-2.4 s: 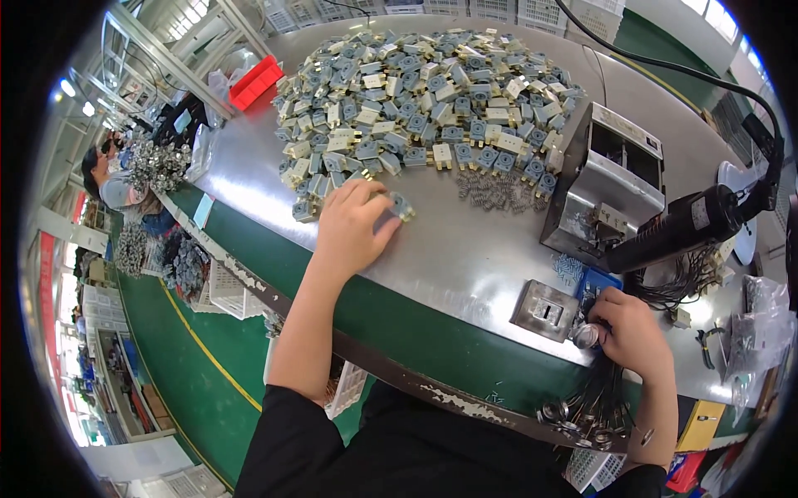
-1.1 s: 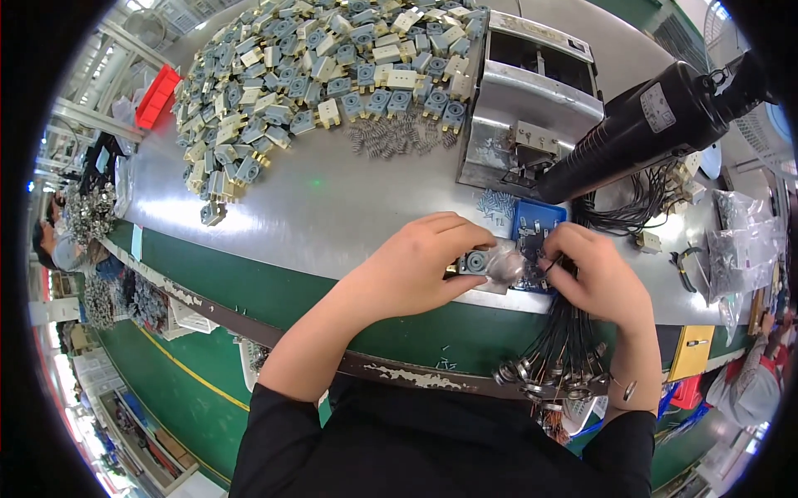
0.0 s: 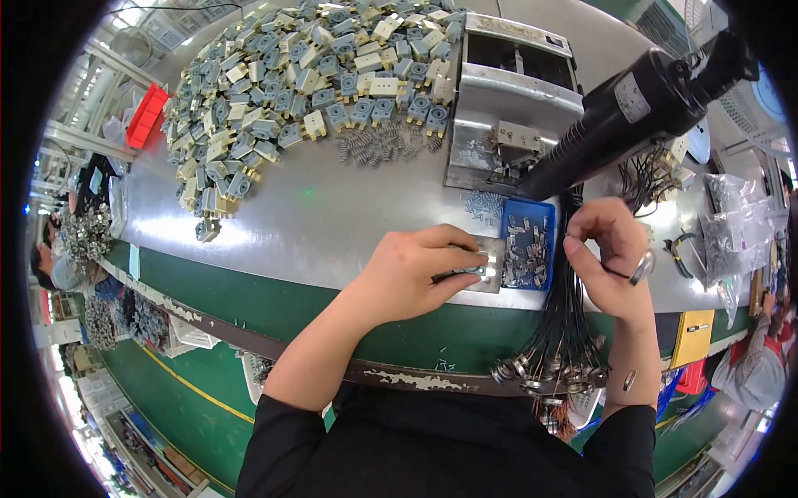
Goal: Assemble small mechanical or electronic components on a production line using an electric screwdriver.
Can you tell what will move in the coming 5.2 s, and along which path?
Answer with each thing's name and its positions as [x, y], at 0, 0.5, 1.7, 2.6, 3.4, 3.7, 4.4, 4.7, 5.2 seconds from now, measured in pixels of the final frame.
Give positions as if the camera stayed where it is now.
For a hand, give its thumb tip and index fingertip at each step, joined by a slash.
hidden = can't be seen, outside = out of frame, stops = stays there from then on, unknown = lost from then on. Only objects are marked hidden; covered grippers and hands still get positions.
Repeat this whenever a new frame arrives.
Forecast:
grey and cream switch housing: [466, 268] [464, 267] [464, 267] [464, 267] [458, 261] [464, 263] [454, 258] stops
round metal cap with black lead: [642, 268] [584, 267] [527, 236] [519, 248] [475, 262] [479, 265] [475, 264] [479, 264] [481, 260]
left hand: [468, 278]/[481, 259] [414, 168]/[410, 160] [439, 248]/[456, 234] [473, 276]/[472, 257] [475, 281]/[479, 246] [475, 279]/[479, 250] [475, 283]/[477, 254] [477, 281]/[481, 253] [481, 279]/[484, 251]
right hand: [571, 245]/[577, 221] [559, 269]/[547, 269] [549, 259]/[540, 258] [544, 266]/[537, 256] [508, 267]/[500, 255] [512, 265]/[503, 256] [519, 264]/[500, 251] [520, 259]/[499, 248] [519, 243]/[506, 232]

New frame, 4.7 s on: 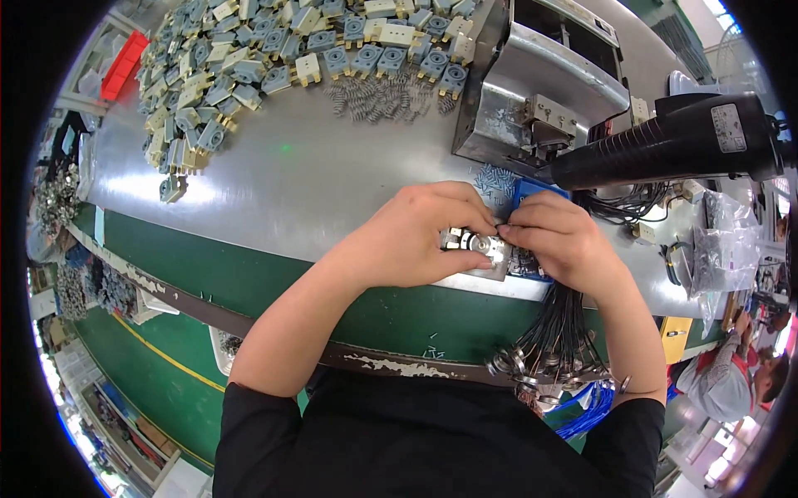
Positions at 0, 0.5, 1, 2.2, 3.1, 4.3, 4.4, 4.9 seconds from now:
black electric screwdriver: [667, 142] [667, 142] [667, 142] [694, 113] [680, 84] [685, 81] [688, 85] [661, 213]
right hand: [526, 245]/[507, 231] [529, 228]/[518, 214] [516, 239]/[506, 180] [771, 167]/[638, 31] [762, 130]/[639, 18] [768, 127]/[649, 16] [771, 137]/[648, 21] [753, 348]/[631, 62]

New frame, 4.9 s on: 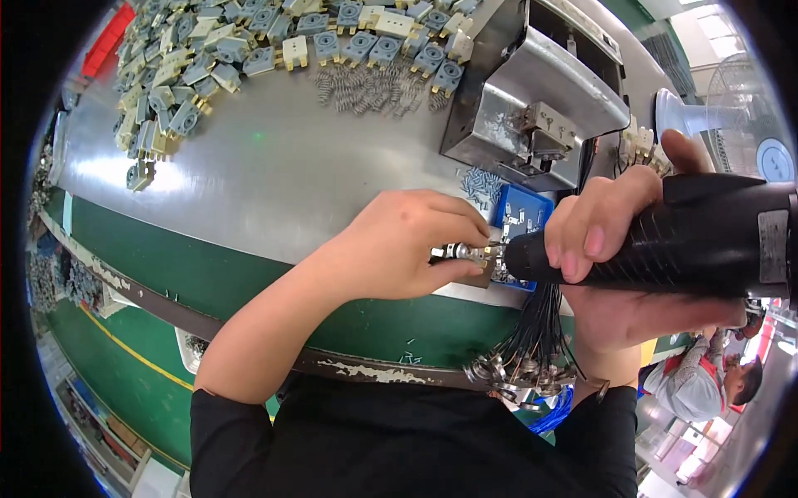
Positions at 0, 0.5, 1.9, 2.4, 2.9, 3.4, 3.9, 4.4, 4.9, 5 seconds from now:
black electric screwdriver: [661, 239] [646, 252] [639, 296] [695, 215] [687, 121] [687, 134] [627, 212] [624, 213] [609, 254] [609, 257]
right hand: [740, 367]/[650, 92] [719, 363]/[633, 114] [659, 432]/[641, 202] [766, 330]/[730, 102] [770, 180]/[677, 54] [777, 200]/[652, 43] [723, 321]/[585, 63] [728, 325]/[582, 66] [672, 397]/[548, 89] [670, 404]/[548, 94]

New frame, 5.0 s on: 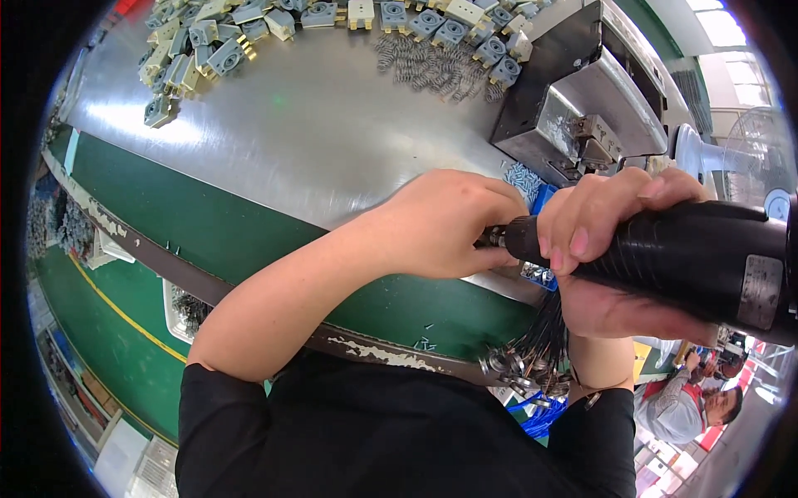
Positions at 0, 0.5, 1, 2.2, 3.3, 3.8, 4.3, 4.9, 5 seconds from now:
grey and cream switch housing: [486, 237] [490, 236] [479, 258] [708, 193] [696, 213] stops
round metal cap with black lead: [496, 237] [508, 242] [500, 270] hidden hidden hidden hidden hidden hidden
black electric screwdriver: [661, 255] [683, 254] [659, 182] [708, 192] stops
left hand: [505, 264]/[510, 233] [501, 262]/[513, 231] [491, 281]/[508, 263] [521, 384]/[544, 344] [493, 399]/[526, 373] [484, 370]/[485, 361] [492, 364]/[497, 359] [518, 370]/[527, 357] [523, 370]/[531, 357]
right hand: [716, 372]/[636, 108] [738, 384]/[720, 128] [689, 257]/[669, 130] [701, 206]/[718, 215] [575, 257]/[577, 273] [572, 262]/[584, 258] [574, 276]/[581, 266] [580, 270]/[586, 257] [581, 273]/[587, 259]

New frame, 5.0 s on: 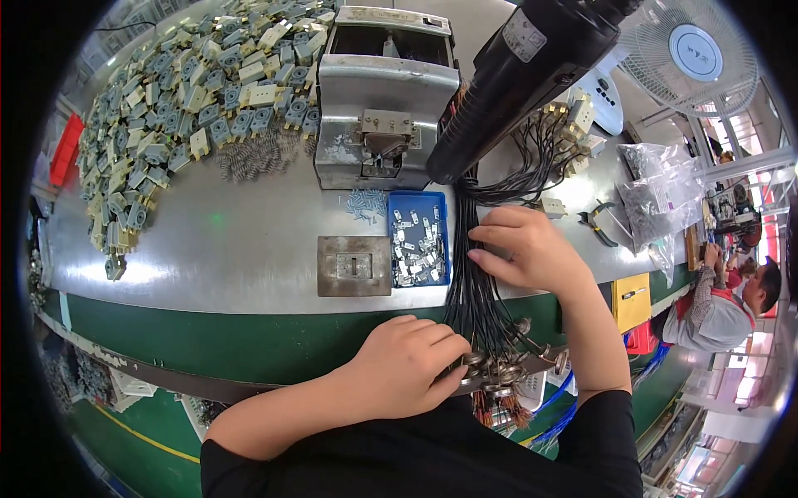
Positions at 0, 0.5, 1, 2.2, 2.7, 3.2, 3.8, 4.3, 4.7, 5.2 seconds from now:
round metal cap with black lead: hidden hidden hidden hidden hidden [329, 341] [294, 273] [353, 277] [375, 293] [380, 303]
left hand: [459, 371]/[460, 356] [464, 350]/[464, 337] [467, 342]/[469, 329] [440, 350]/[459, 349] [499, 355]/[508, 322] [369, 377]/[359, 342] [291, 255]/[295, 272] [355, 290]/[376, 264] [373, 314]/[384, 281] [392, 331]/[394, 307]
right hand: [483, 251]/[481, 234] [492, 262]/[482, 250] [500, 264]/[493, 260] [534, 287]/[514, 287] [492, 288]/[493, 288] [480, 281]/[468, 220] [366, 278]/[349, 267] [392, 267]/[383, 258] [384, 299]/[407, 281] [376, 305]/[394, 284]

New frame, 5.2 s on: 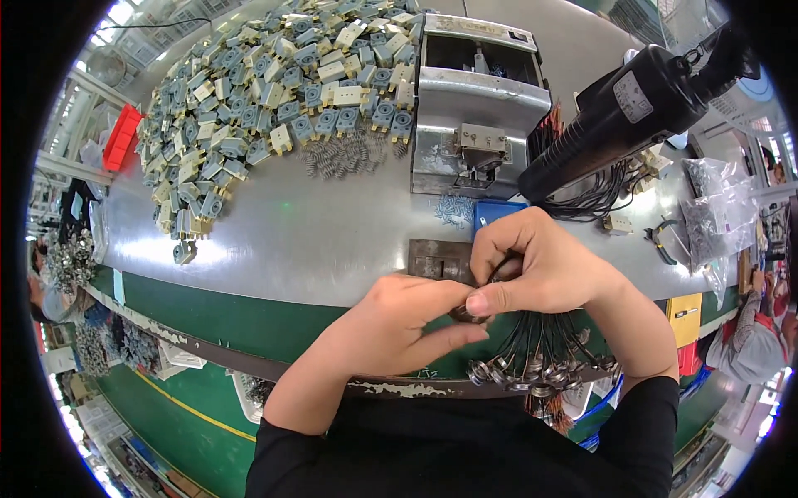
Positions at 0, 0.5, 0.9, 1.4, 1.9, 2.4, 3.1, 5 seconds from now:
round metal cap with black lead: [469, 310] [451, 282] [441, 261] [450, 270] [453, 276] [509, 276] [549, 256] [538, 268]
grey and cream switch housing: hidden hidden hidden hidden hidden [243, 188] [347, 228] [442, 271]
left hand: [475, 335]/[480, 314] [438, 278]/[460, 273] [449, 262]/[445, 247] [447, 259]/[464, 284] [427, 268]/[437, 270] [236, 197]/[232, 173] [325, 231]/[344, 205] [392, 176]/[385, 166]
right hand: [468, 313]/[484, 293] [494, 285]/[452, 264] [490, 280]/[454, 234] [486, 283]/[455, 256] [491, 300]/[464, 254] [535, 278]/[519, 264] [534, 271]/[531, 253] [539, 280]/[530, 274]

